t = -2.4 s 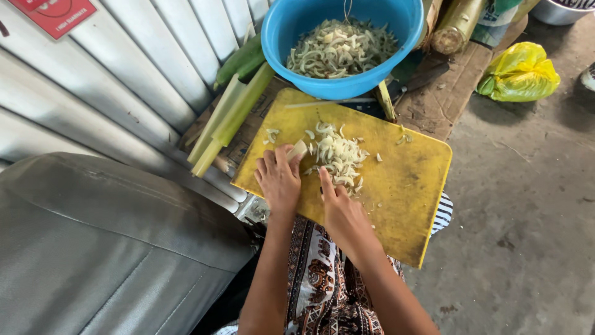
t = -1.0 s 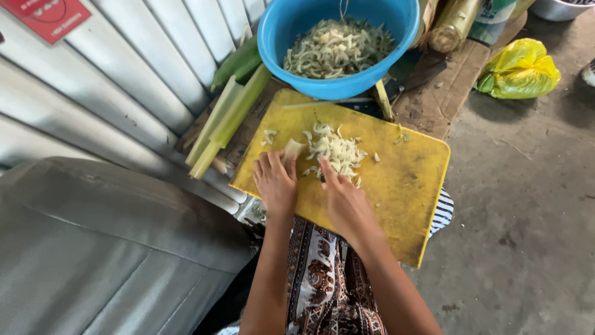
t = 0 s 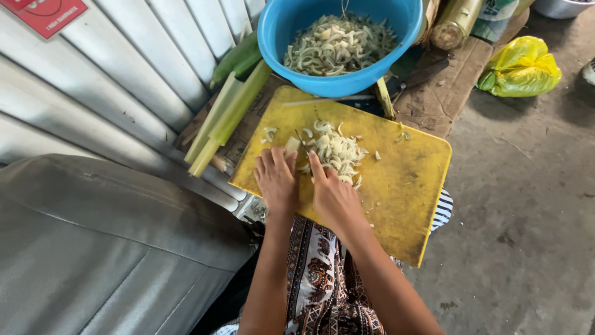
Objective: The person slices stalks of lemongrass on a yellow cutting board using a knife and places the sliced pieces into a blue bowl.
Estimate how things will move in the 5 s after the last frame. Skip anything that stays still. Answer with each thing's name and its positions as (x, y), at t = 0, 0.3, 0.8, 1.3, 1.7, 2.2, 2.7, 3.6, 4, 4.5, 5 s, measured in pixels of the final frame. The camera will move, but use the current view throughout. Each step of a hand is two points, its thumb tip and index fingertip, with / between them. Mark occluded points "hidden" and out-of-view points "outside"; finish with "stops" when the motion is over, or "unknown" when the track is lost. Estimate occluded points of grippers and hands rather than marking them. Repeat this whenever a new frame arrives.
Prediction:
small knife with red and black handle: (309, 153) (321, 166) (322, 156) (308, 149) (329, 169) (310, 152) (323, 165) (319, 172) (308, 154) (311, 168) (328, 175)
left hand: (295, 154)/(282, 152) (296, 154)/(283, 151) (294, 154)/(284, 151) (296, 153)/(286, 151) (295, 153)/(282, 150) (294, 153)/(282, 150) (297, 158)/(283, 150) (296, 155)/(283, 152) (298, 155)/(285, 150) (296, 155)/(285, 150) (284, 154)/(269, 146)
right hand: (319, 181)/(314, 147) (327, 194)/(323, 160) (336, 187)/(324, 150) (321, 180)/(315, 147) (343, 194)/(331, 156) (320, 183)/(318, 154) (333, 199)/(330, 161) (331, 200)/(321, 171) (323, 189)/(314, 157) (327, 206)/(320, 168) (341, 203)/(335, 175)

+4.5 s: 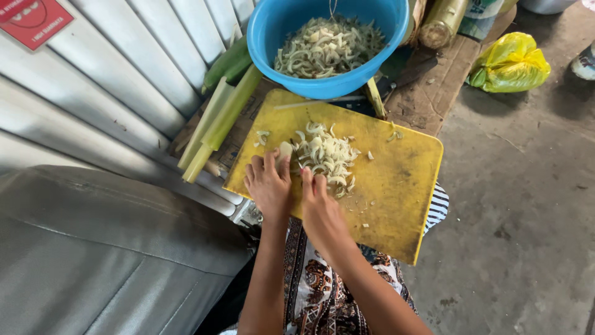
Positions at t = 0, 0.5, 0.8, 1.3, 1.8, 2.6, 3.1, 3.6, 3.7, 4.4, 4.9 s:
small knife with red and black handle: (302, 168) (320, 175) (306, 187) (332, 171) (324, 178) (302, 156) (314, 168) (324, 168) (323, 168) (327, 171) (317, 169)
short pale stalk piece: (284, 151) (277, 154) (272, 151) (286, 156) (288, 154) (287, 152) (285, 152) (294, 150) stops
left hand: (288, 156)/(276, 152) (275, 156)/(260, 149) (268, 157)/(258, 151) (278, 156)/(272, 154) (283, 157)/(277, 155) (285, 155)/(276, 150) (286, 160)/(274, 158) (278, 158)/(276, 142) (269, 161)/(275, 145) (284, 165)/(268, 139) (279, 164)/(268, 140)
right hand: (320, 206)/(311, 168) (334, 203)/(326, 175) (320, 212)/(312, 182) (348, 202)/(340, 171) (334, 204)/(325, 174) (326, 201)/(309, 166) (329, 202)/(320, 170) (336, 201)/(330, 169) (337, 203)/(330, 167) (339, 202)/(332, 168) (328, 203)/(322, 170)

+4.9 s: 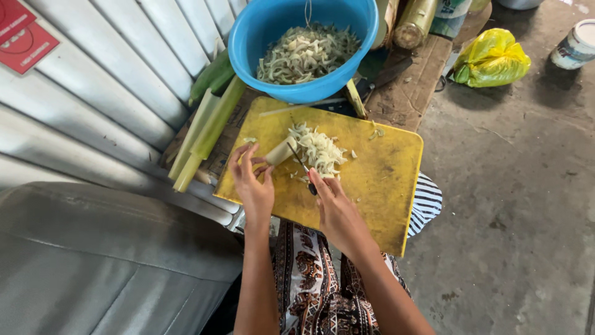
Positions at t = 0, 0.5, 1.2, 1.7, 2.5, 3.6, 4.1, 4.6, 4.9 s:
small knife with red and black handle: (306, 168) (323, 155) (310, 170) (301, 169) (297, 162) (285, 150) (294, 156) (305, 168) (295, 165)
left hand: (270, 167)/(258, 144) (305, 149)/(301, 144) (270, 155)/(268, 148) (278, 159)/(274, 146) (285, 159)/(271, 146) (274, 159)/(273, 147) (286, 164)/(275, 146) (271, 159)/(260, 146) (275, 162)/(260, 145)
right hand: (319, 200)/(311, 169) (337, 187)/(330, 156) (320, 198)/(313, 171) (320, 203)/(306, 172) (319, 199)/(305, 169) (308, 186)/(292, 154) (312, 189)/(301, 159) (319, 192)/(307, 166) (312, 196)/(300, 163)

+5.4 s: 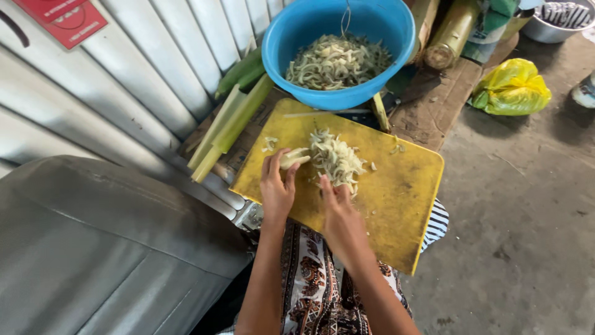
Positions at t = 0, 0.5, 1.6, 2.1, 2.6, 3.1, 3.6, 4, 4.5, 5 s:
small knife with red and black handle: (320, 174) (312, 165) (316, 173) (333, 181) (317, 160) (323, 176) (325, 173) (320, 166) (325, 171) (315, 165)
left hand: (296, 163)/(287, 148) (297, 165)/(292, 151) (292, 157)/(283, 144) (302, 160)/(289, 152) (308, 164)/(290, 160) (300, 158)/(284, 160) (303, 159)/(285, 162) stops
right hand: (334, 206)/(324, 177) (328, 203)/(318, 166) (338, 210)/(322, 173) (351, 215)/(339, 183) (330, 197)/(325, 165) (332, 203)/(331, 181) (331, 194)/(330, 173) (326, 191)/(326, 166) (332, 194)/(329, 167) (329, 201)/(323, 170)

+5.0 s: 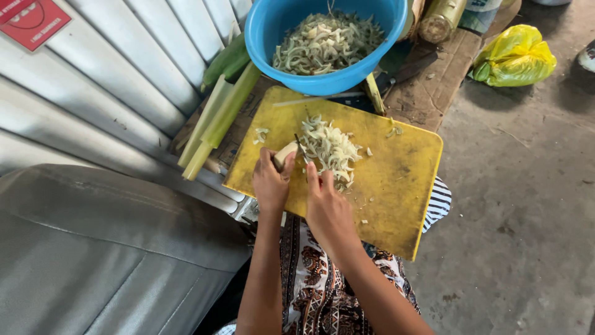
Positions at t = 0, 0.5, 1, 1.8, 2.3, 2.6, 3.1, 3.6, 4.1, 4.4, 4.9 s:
small knife with red and black handle: (305, 159) (323, 176) (304, 156) (311, 169) (310, 166) (308, 169) (311, 168) (305, 158) (301, 155) (310, 172) (311, 174)
right hand: (322, 196)/(314, 163) (334, 198)/(328, 171) (320, 190)/(312, 154) (331, 203)/(317, 175) (319, 194)/(317, 165) (325, 204)/(315, 169) (325, 197)/(320, 169) (324, 192)/(314, 163) (321, 192)/(308, 158) (333, 208)/(319, 170) (333, 209)/(322, 175)

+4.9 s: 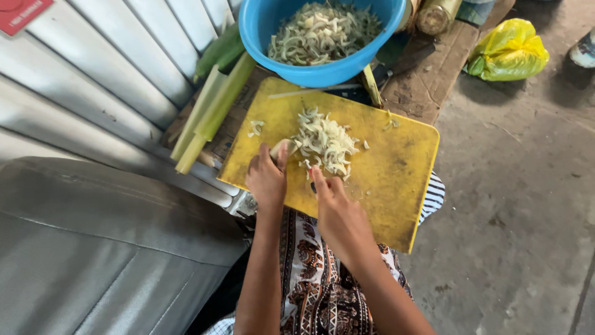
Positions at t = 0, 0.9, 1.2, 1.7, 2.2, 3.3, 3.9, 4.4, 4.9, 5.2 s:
small knife with red and black handle: (309, 167) (300, 148) (308, 165) (313, 164) (310, 155) (299, 151) (317, 159) (310, 161) (301, 141) (307, 154)
left hand: (284, 147)/(268, 149) (278, 146)/(268, 153) (278, 144)/(270, 155) (276, 144)/(271, 158) (272, 144)/(271, 162) (276, 147)/(271, 158) (278, 145)/(263, 145) (289, 152)/(277, 139) (285, 157)/(278, 143) (289, 155)/(279, 145)
right hand: (330, 203)/(319, 169) (321, 184)/(309, 152) (328, 205)/(317, 168) (332, 194)/(321, 163) (324, 181)/(316, 155) (313, 184)/(307, 152) (331, 186)/(323, 152) (333, 196)/(317, 160) (320, 168)/(310, 141) (329, 186)/(316, 155)

